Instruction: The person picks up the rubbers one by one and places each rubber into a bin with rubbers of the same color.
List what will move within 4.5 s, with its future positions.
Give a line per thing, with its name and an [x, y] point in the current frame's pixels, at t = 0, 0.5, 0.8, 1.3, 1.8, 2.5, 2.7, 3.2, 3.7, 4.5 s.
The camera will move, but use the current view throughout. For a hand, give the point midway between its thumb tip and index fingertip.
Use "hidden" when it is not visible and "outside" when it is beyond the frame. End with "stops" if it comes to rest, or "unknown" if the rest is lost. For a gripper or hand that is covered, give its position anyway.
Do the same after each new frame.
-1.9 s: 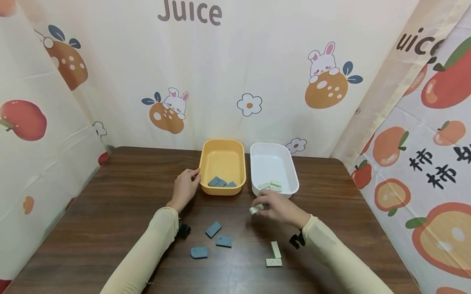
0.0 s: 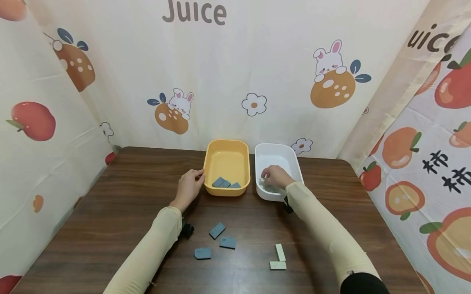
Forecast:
left hand: [204, 173] [203, 173] [203, 172] [204, 172] [203, 172] [203, 173] [203, 173] [218, 194] [224, 219] [221, 228]
right hand: [264, 181] [261, 180] [266, 177] [283, 175] [301, 174] [302, 182] [302, 182] stops

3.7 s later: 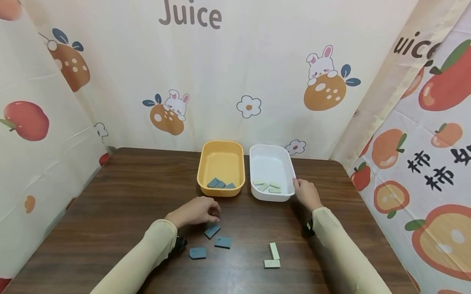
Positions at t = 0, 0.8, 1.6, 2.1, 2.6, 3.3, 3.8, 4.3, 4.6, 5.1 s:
blue rubber: [212, 231] [214, 223] [215, 204] [216, 186] [211, 174] hidden hidden hidden [210, 175] [210, 175]
left hand: [219, 219] [216, 228] [219, 207] [217, 188] [213, 175] [214, 176] [212, 176] [213, 170] [210, 170] [206, 171]

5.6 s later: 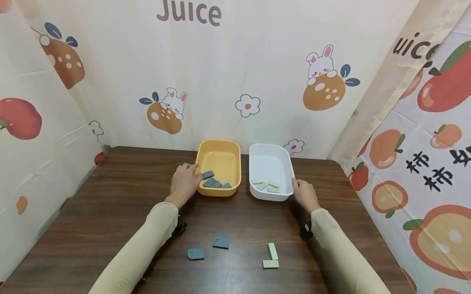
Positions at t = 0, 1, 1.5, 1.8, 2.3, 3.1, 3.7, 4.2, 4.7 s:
pale green rubber: [273, 251] [273, 251] [273, 251] [273, 251] [273, 251] [273, 251] [272, 255] [268, 243] [267, 234]
right hand: [295, 185] [293, 183] [296, 185] [297, 190] [279, 210] [266, 246] [269, 256] [265, 244] [267, 236]

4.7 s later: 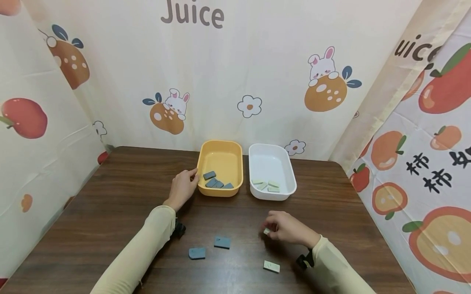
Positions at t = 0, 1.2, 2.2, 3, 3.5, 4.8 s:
pale green rubber: [268, 233] [274, 204] [274, 178] [265, 174] [258, 177] [261, 178]
right hand: [267, 235] [273, 206] [273, 180] [264, 176] [260, 177] [276, 176]

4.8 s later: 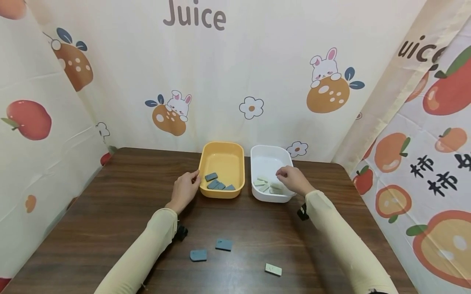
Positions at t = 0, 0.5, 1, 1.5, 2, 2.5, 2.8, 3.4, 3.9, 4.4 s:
left hand: [199, 174] [199, 174] [199, 174] [199, 174] [198, 174] [199, 176] [202, 178] [209, 187] [219, 198] [229, 218]
right hand: [278, 177] [287, 176] [296, 176] [299, 180] [298, 184] [298, 185] stops

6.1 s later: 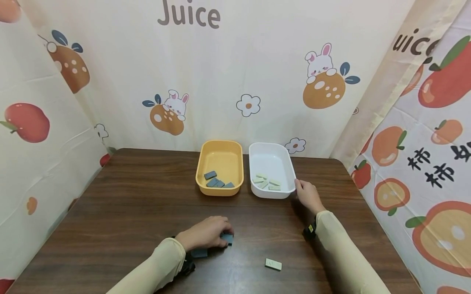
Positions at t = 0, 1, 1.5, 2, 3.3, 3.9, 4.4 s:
blue rubber: [226, 238] [226, 210] [220, 190] [217, 180] [227, 173] [223, 175] [223, 175]
left hand: [230, 243] [231, 211] [224, 191] [221, 180] [230, 176] [222, 171] [214, 167]

